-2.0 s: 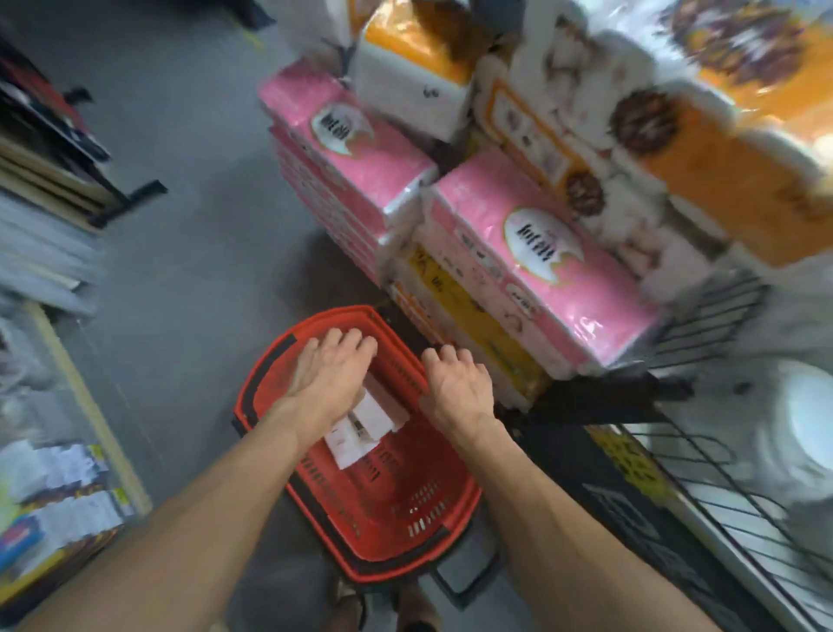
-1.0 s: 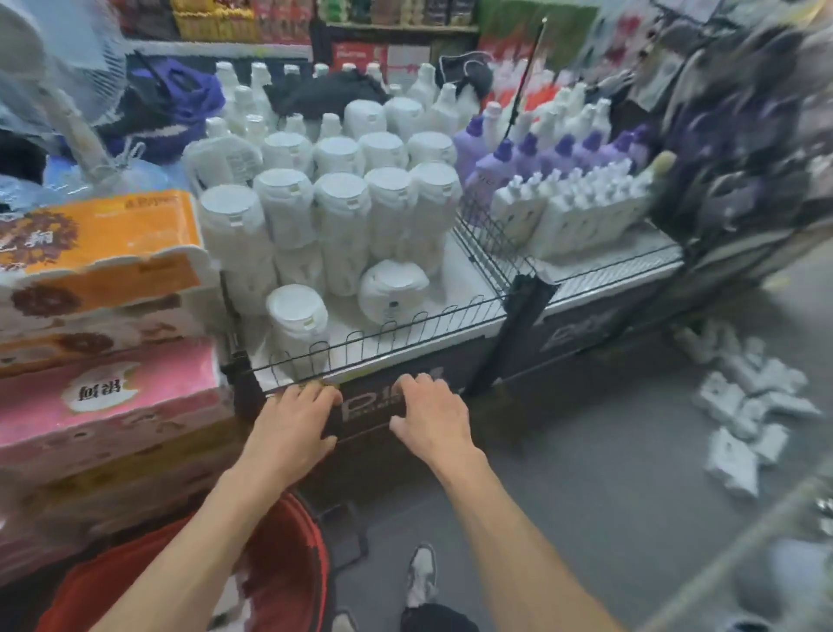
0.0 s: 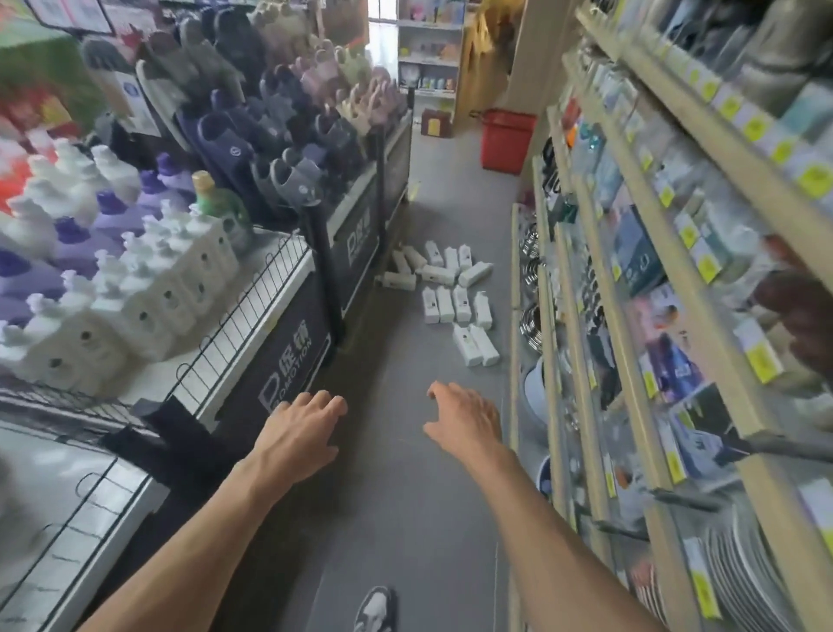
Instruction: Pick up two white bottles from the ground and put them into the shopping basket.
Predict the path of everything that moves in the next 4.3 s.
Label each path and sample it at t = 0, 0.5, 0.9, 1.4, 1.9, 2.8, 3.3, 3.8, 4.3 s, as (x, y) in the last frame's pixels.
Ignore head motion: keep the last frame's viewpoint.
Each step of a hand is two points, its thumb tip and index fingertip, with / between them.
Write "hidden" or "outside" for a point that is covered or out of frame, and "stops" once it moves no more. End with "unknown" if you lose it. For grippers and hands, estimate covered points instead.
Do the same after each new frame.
left hand: (345, 440)/(349, 399) (425, 316)/(433, 289) (458, 286)/(468, 266) (477, 263)/(482, 244) (470, 240)/(475, 224) (478, 223)/(482, 213) (473, 268)/(470, 262) (468, 307)/(463, 303) (469, 334)/(456, 334)
right hand: (427, 417)/(432, 389) (483, 324)/(487, 303) (515, 290)/(517, 276) (525, 263)/(527, 251) (512, 236)/(514, 226) (514, 227)/(517, 220) (505, 267)/(510, 264) (492, 308)/(495, 306) (479, 336)/(485, 331)

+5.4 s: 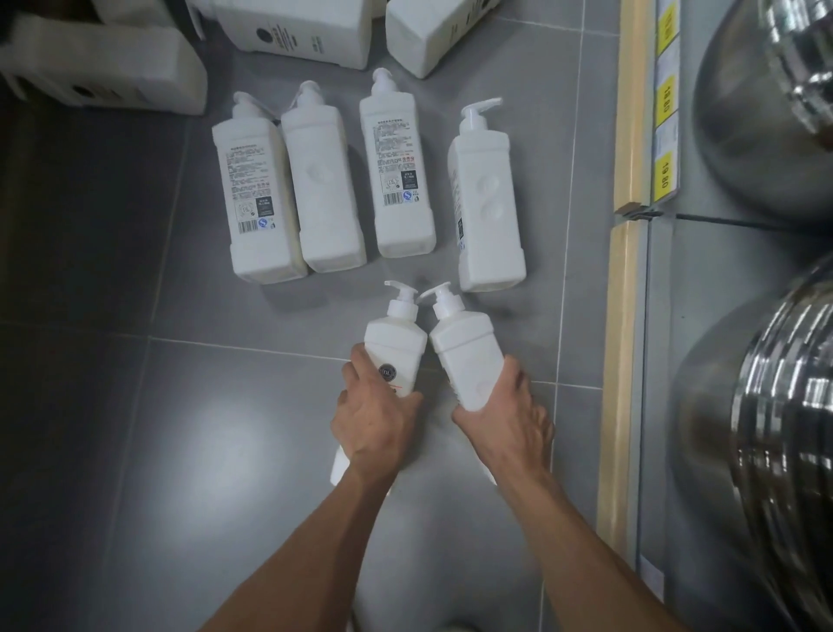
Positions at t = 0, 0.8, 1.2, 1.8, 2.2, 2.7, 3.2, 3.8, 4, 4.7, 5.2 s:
white pump bottle: (383, 384) outside hidden hidden hidden hidden hidden hidden hidden hidden hidden
white pump bottle: (476, 378) (593, 497) hidden hidden hidden hidden hidden hidden hidden hidden hidden

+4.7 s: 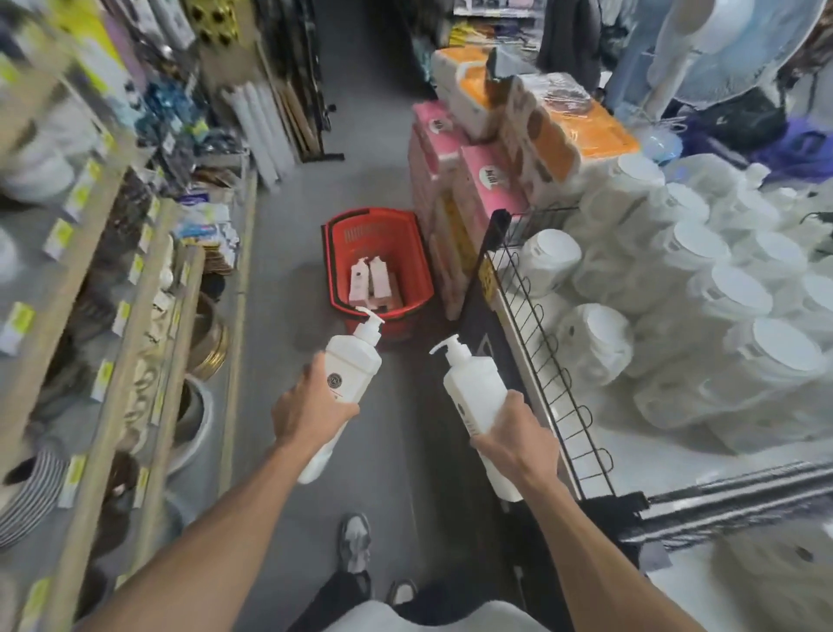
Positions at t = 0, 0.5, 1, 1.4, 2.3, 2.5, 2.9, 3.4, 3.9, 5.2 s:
white pump bottle: (337, 391) (288, 302) (289, 226) (299, 185) (340, 186) (349, 209) (360, 243) (365, 267) (367, 268) (374, 203)
white pump bottle: (485, 413) (410, 307) (379, 235) (374, 195) (382, 192) (386, 211) (390, 239) (391, 260) (391, 261) (393, 201)
left hand: (353, 405)/(323, 365) (301, 310)/(275, 279) (300, 236)/(281, 209) (307, 193)/(294, 172) (346, 189)/(337, 177) (356, 210)/(347, 200) (368, 241)/(355, 234) (373, 262)/(357, 258) (377, 264)/(359, 260) (387, 195)/(398, 187)
right hand: (475, 439)/(506, 411) (402, 327)/(429, 304) (371, 254)/(396, 235) (366, 209)/(389, 198) (371, 203)/(393, 196) (376, 220)/(396, 214) (382, 246)/(401, 242) (386, 266)/(399, 263) (383, 270)/(397, 266) (405, 205)/(413, 202)

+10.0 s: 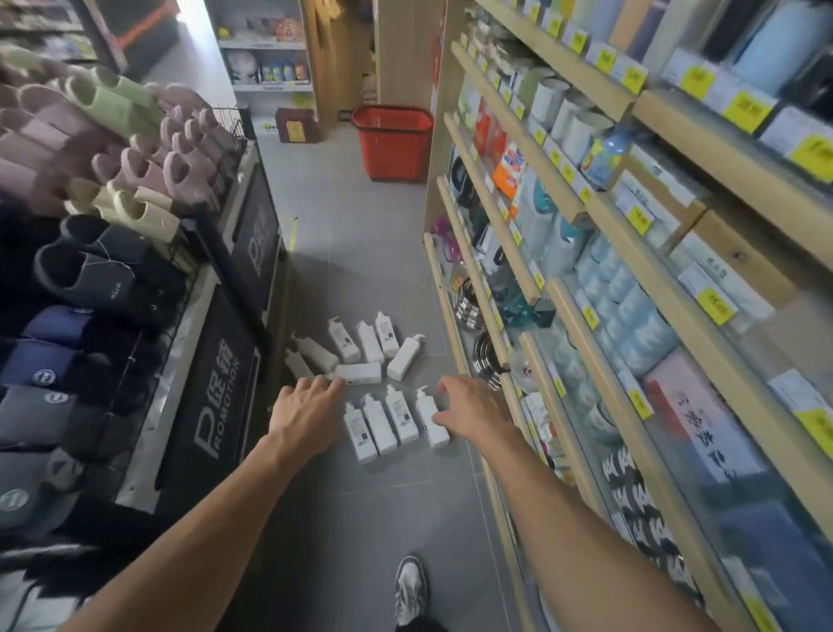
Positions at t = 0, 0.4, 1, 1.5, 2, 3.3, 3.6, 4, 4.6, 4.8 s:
white pump bottle: (361, 433) (361, 433) (361, 433) (361, 433) (356, 432) (324, 391) (299, 356) (273, 331) (215, 352) (199, 368)
white pump bottle: (380, 425) (380, 425) (380, 425) (380, 425) (377, 424) (380, 385) (377, 346) (366, 315) (326, 288) (298, 287)
left hand: (334, 415)/(340, 379) (334, 365)/(336, 337) (328, 364)/(330, 346) (346, 413)/(341, 401) (361, 420)/(344, 421) (338, 385)/(315, 376) (315, 352)/(292, 336) (287, 331)/(262, 307) (236, 347)/(191, 325) (221, 361)/(166, 347)
right hand: (434, 415)/(439, 394) (413, 346)/(414, 332) (379, 353)/(383, 344) (375, 400)/(378, 389) (370, 422)/(378, 404) (367, 384)/(383, 369) (363, 349)/(381, 327) (354, 320)/(367, 292) (322, 296)/(322, 266) (301, 293)/(293, 265)

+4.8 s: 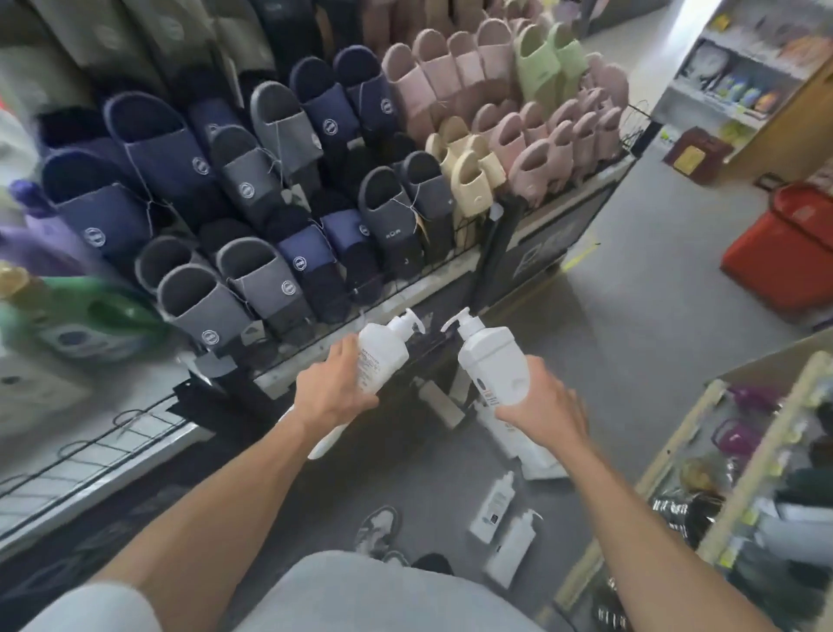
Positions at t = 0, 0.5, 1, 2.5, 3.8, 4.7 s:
white pump bottle: (359, 379) (236, 465) outside hidden hidden hidden
white pump bottle: (508, 388) (410, 386) (190, 506) outside hidden hidden
left hand: (374, 399)/(354, 344) (259, 478)/(203, 433) outside unknown
right hand: (498, 411)/(524, 372) (407, 414)/(418, 366) (193, 543)/(187, 476) outside unknown

